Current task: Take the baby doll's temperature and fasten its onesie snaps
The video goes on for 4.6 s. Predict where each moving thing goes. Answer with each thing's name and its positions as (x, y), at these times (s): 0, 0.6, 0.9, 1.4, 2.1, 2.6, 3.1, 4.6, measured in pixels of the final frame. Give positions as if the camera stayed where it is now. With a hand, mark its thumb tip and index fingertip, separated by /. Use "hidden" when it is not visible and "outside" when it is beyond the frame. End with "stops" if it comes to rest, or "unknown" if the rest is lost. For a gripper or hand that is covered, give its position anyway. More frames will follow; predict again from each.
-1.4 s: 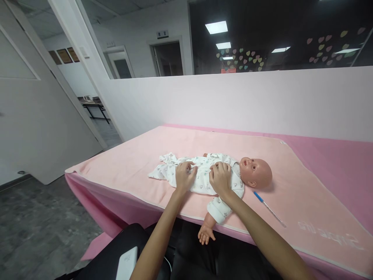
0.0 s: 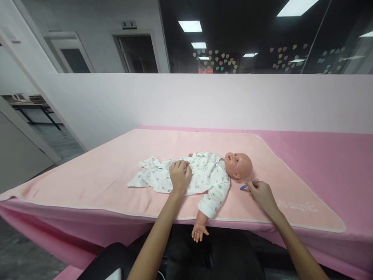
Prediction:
glass thermometer with blue end: (249, 185) (232, 179) (224, 182) (233, 184) (273, 174) (249, 189) hidden (252, 193)
left hand: (187, 167)/(190, 166) (188, 169)/(191, 169) (188, 170)/(192, 170) (188, 170)/(192, 171) (187, 170)/(191, 170) (215, 167)/(216, 161) (217, 167)/(219, 166) (216, 169)/(217, 165)
right hand: (247, 181)/(247, 193) (236, 148)/(238, 159) (233, 156)/(231, 174) (235, 165)/(237, 179) (241, 179)/(236, 176) (254, 195)/(242, 193) unknown

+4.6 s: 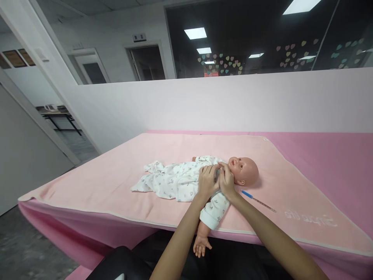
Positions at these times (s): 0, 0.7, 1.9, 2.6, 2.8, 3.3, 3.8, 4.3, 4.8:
left hand: (219, 174)/(220, 169) (217, 172)/(219, 167) (215, 170)/(216, 167) (207, 177)/(208, 175) (207, 177)/(208, 176) (206, 175)/(207, 173) (206, 175)/(207, 174) (196, 178)/(199, 176) (193, 178)/(195, 176)
right hand: (222, 169)/(217, 163) (222, 171)/(216, 164) (222, 172)/(215, 171) (213, 178)/(211, 176) (212, 178)/(210, 175) (210, 175)/(209, 175) stops

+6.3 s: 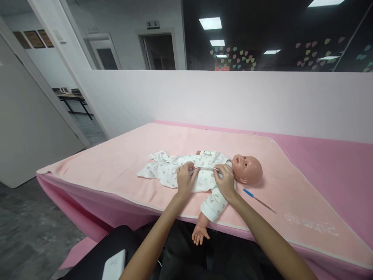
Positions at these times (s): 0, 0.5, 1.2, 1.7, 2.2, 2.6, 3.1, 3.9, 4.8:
left hand: (198, 168)/(195, 167) (197, 169)/(196, 169) (196, 153)/(198, 151) (221, 165)/(220, 164) (215, 163)/(216, 165) (209, 150)/(208, 153) (212, 147)/(216, 147) (223, 146)/(214, 146) (173, 163)/(183, 162)
right hand: (216, 170)/(214, 170) (216, 170)/(213, 170) (231, 181)/(224, 177) (280, 215)/(279, 210) (280, 216)/(278, 213) (278, 213)/(277, 208) (278, 212)/(275, 211) (225, 153)/(224, 156) (227, 168)/(225, 172)

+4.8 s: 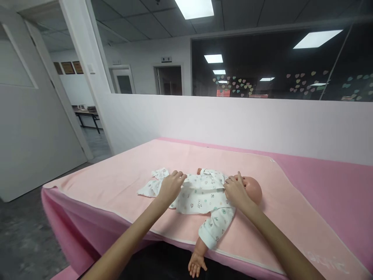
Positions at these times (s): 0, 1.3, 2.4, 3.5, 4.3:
left hand: (174, 182)/(184, 182) (215, 173)/(206, 175) stops
right hand: (227, 189)/(225, 193) (252, 176)/(247, 177) stops

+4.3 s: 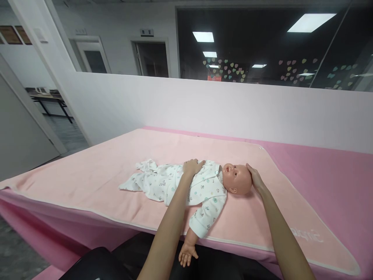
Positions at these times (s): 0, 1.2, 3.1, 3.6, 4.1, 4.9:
left hand: (205, 161)/(199, 164) (208, 159)/(210, 163) (213, 169)/(211, 175) (213, 169)/(211, 175) (213, 168)/(211, 175) (172, 179)/(180, 178)

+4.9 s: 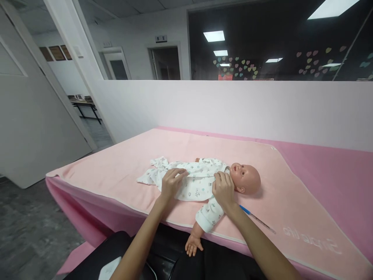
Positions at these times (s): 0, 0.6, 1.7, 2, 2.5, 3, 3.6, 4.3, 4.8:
left hand: (181, 176)/(188, 175) (221, 173)/(223, 175) (219, 171)/(222, 172) (219, 176)/(222, 173) (216, 175)/(221, 173) (216, 175)/(222, 173) (217, 177)/(222, 175) (217, 174)/(220, 171) (217, 174)/(220, 170)
right hand: (218, 181)/(214, 178) (223, 180)/(216, 177) (222, 176)/(219, 171) (222, 177)/(218, 172) (223, 176)/(218, 173) (222, 175)/(220, 174) (222, 176)/(217, 175) (220, 176)/(221, 168) (220, 175)/(219, 168)

